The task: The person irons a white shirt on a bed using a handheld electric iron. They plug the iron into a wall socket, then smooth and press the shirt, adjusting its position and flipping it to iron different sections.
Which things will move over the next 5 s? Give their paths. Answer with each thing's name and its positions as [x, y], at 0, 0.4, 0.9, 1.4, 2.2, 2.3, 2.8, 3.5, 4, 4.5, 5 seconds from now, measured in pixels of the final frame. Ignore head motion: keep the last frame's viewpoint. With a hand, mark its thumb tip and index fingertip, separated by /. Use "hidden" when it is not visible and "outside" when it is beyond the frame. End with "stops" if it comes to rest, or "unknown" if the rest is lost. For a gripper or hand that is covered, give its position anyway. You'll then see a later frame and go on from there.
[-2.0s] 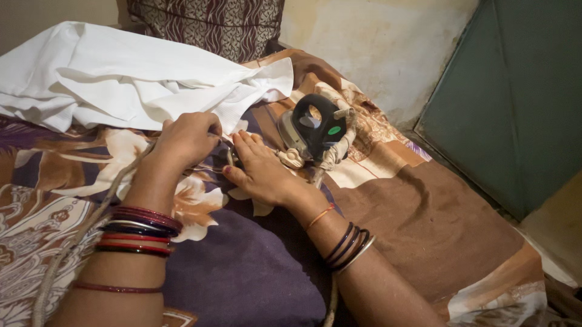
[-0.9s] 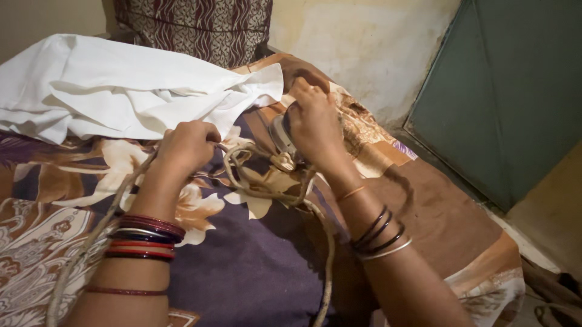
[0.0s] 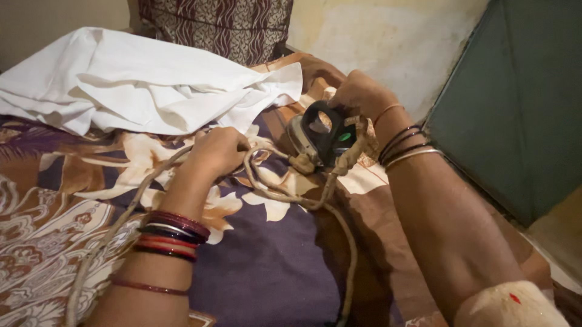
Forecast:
black and silver electric iron: [320, 134] [320, 134] [330, 102] [366, 86] [373, 88] [373, 90] [365, 87] [342, 92] [332, 96] [336, 97] [347, 81]
beige power cord with plug: [301, 163] [301, 163] [302, 165] [302, 163] [298, 167] [301, 170] [242, 162] [212, 148] [215, 151] [212, 148] [220, 152]
left hand: [248, 155]/[249, 148] [244, 168]/[244, 163] [229, 140]/[215, 140] [155, 77]/[132, 78] [257, 166]/[239, 165] [245, 169]/[239, 164] [188, 105]/[192, 104] [161, 77]/[167, 88] [167, 82]/[170, 91] [157, 81]/[164, 93] [162, 88]/[169, 101]
right hand: [329, 103]/[341, 105] [321, 107]/[327, 108] [345, 118]/[351, 91] [349, 123]/[369, 88] [355, 134]/[371, 106] [358, 139]/[370, 108] [353, 136]/[360, 110] [347, 142]/[339, 114] [332, 144]/[339, 122] [332, 128]/[358, 108] [303, 127]/[308, 120]

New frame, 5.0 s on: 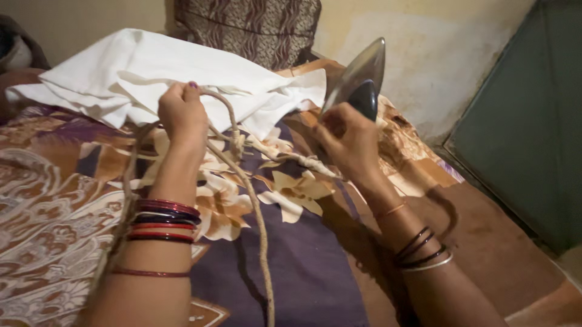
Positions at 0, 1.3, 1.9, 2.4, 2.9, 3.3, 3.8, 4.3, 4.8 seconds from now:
beige power cord with plug: [238, 145] outside hidden hidden hidden hidden hidden hidden hidden
left hand: [191, 82]/[196, 95] outside outside unknown
right hand: [318, 127]/[323, 121] outside unknown

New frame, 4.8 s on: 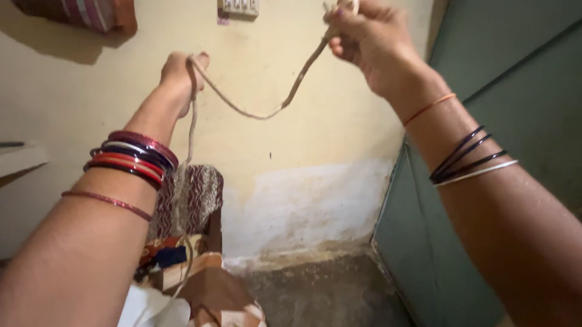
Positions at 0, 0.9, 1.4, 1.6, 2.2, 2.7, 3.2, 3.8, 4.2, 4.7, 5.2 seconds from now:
beige power cord with plug: [340, 10] outside outside outside outside [303, 9] [293, 12] [280, 5] outside outside [255, 2]
left hand: [206, 57]/[202, 79] [252, 73]/[242, 86] [268, 74]/[262, 84] [284, 78]/[276, 79] [310, 34]/[297, 24] [301, 20]/[295, 13] [295, 17]/[287, 19] [284, 10]/[278, 13] [276, 1]/[272, 6] [264, 4]/[259, 2] [258, 7]/[253, 6]
right hand: [334, 10]/[331, 17] outside outside outside outside/[317, 3] [298, 11]/[307, 18] [292, 12]/[299, 20] [290, 13]/[285, 8] [285, 21]/[281, 16] stops

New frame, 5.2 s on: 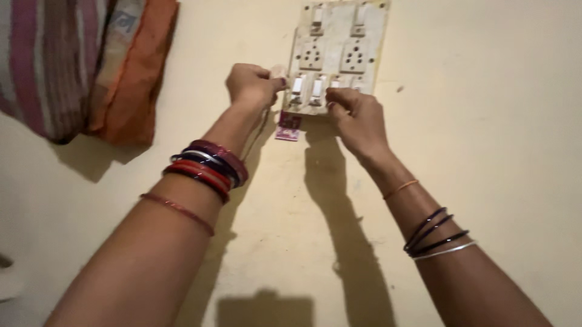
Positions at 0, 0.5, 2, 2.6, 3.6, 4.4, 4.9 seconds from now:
beige power cord with plug: [277, 75] [286, 82] [295, 75] [290, 57] [298, 52] [301, 30] [303, 26]
left hand: [284, 82]/[276, 83] [292, 89]/[283, 88] [299, 79]/[291, 78] [293, 63]/[281, 61] [300, 50]/[289, 50] [305, 30]/[288, 35] [308, 28]/[294, 35]
right hand: [333, 104]/[328, 91] [323, 112]/[313, 88] [346, 91]/[336, 70] [327, 69]/[313, 49] [323, 67]/[310, 42] [329, 42]/[318, 18] [346, 32]/[340, 8]

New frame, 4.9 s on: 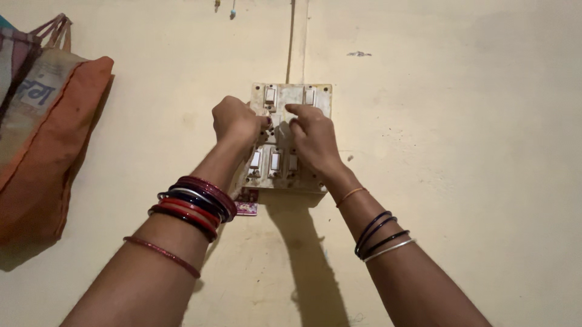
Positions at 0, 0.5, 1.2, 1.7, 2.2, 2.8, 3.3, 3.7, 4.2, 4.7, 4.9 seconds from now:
beige power cord with plug: [263, 119] [256, 125] [259, 128] [268, 126] [267, 128] [278, 129] [265, 131] [264, 136] [265, 140] [273, 148] [275, 150]
left hand: [266, 120]/[256, 125] [263, 126]/[255, 130] [264, 132]/[256, 141] [271, 132]/[260, 133] [268, 135]/[259, 135] [277, 130]/[265, 127] [266, 124]/[254, 128] [265, 127]/[252, 130] [263, 134]/[257, 137] [264, 146]/[265, 145] [267, 147]/[271, 146]
right hand: [295, 122]/[289, 106] [301, 127]/[295, 111] [296, 130]/[293, 115] [294, 128]/[292, 114] [294, 127]/[290, 114] [299, 127]/[294, 114] [305, 126]/[301, 112] [297, 126]/[293, 115] [273, 140]/[270, 125] [276, 137]/[274, 136] [278, 139]/[274, 135]

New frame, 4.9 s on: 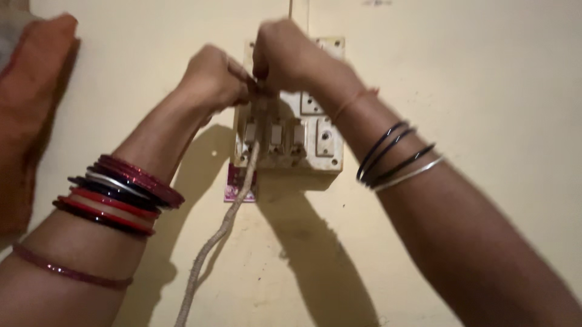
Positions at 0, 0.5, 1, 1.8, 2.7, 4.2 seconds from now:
beige power cord with plug: [262, 96] [265, 94] [264, 97] [254, 82] [240, 64] [257, 85]
left hand: [250, 92]/[255, 91] [252, 89]/[254, 83] [233, 84]/[245, 78] [247, 73]/[243, 82] [236, 60]/[217, 64] [259, 89]/[194, 39]
right hand: [265, 80]/[260, 75] [264, 83]/[263, 71] [266, 87]/[265, 82] [288, 58]/[276, 45] [289, 24]/[278, 18] [282, 44]/[275, 33]

